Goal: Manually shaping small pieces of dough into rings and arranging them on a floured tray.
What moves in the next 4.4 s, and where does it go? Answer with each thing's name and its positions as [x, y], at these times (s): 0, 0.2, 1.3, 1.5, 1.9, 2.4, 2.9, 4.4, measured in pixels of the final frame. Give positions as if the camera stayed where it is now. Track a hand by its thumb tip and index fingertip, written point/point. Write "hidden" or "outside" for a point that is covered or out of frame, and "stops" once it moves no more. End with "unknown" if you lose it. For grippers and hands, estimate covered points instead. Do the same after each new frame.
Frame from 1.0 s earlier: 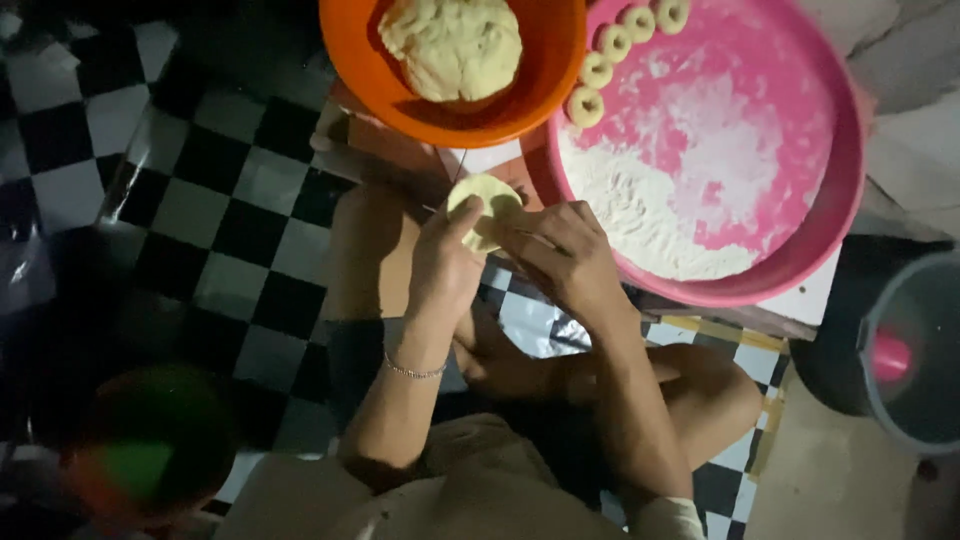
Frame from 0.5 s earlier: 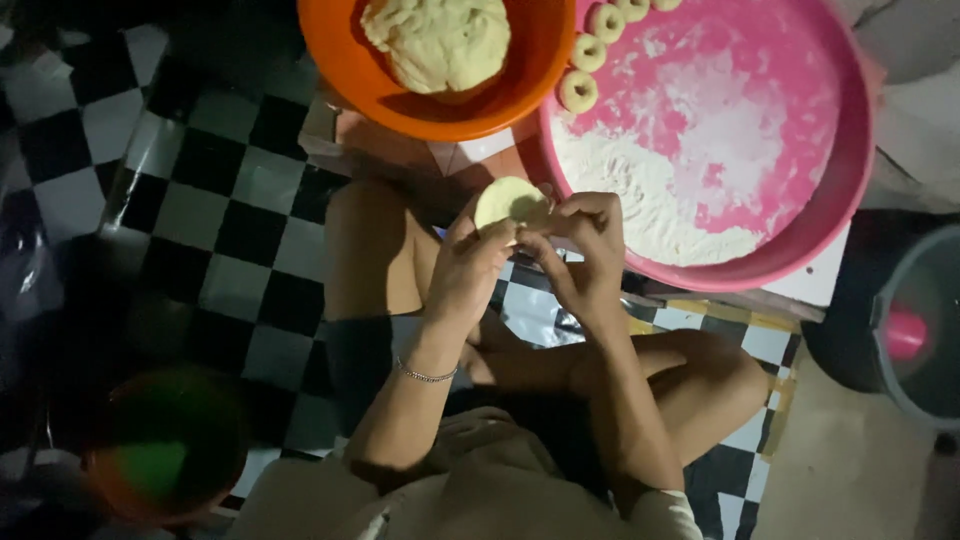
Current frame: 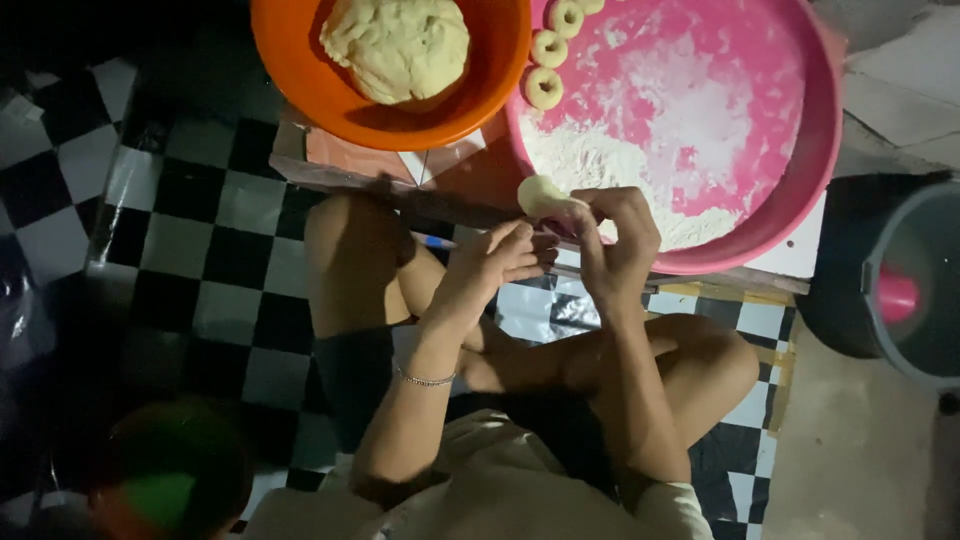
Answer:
small piece of pale dough: [543, 198] [530, 202] [495, 213] [507, 217] [490, 216] [510, 214] stops
left hand: [533, 214]/[527, 213] [532, 214]/[524, 216] [507, 220]/[481, 193] [522, 237]/[498, 203] [501, 225]/[475, 197] [515, 236]/[491, 195] [517, 230]/[497, 191] [509, 218]/[505, 196]
right hand: [569, 205]/[570, 200] [554, 210]/[558, 205] [512, 246]/[535, 249] [519, 241]/[528, 226] [513, 250]/[514, 227] [522, 234]/[548, 223] [530, 237]/[536, 234] [519, 242]/[528, 241]

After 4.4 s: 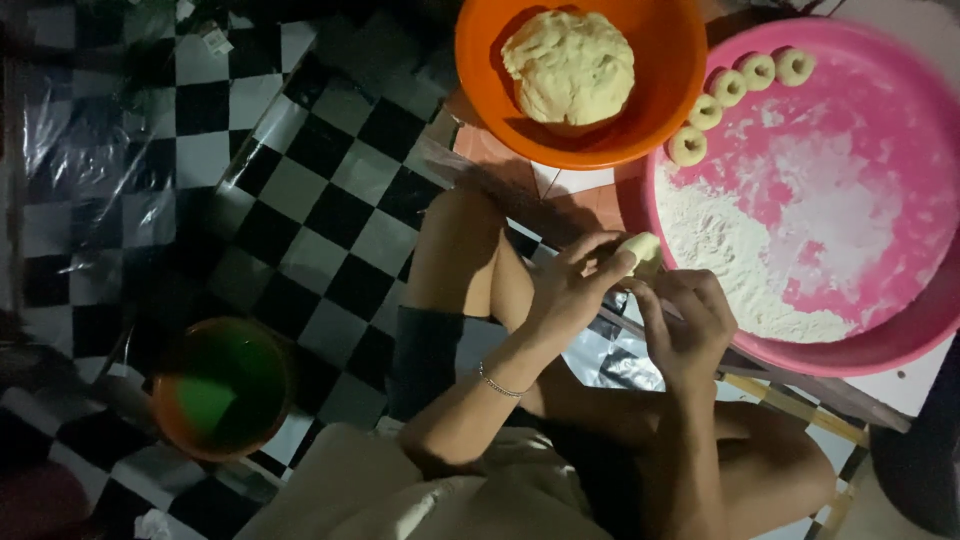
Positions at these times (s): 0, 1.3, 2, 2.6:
left hand: [636, 254]/[630, 234] [653, 281]/[641, 233] [632, 262]/[621, 234] [627, 256]/[617, 240]

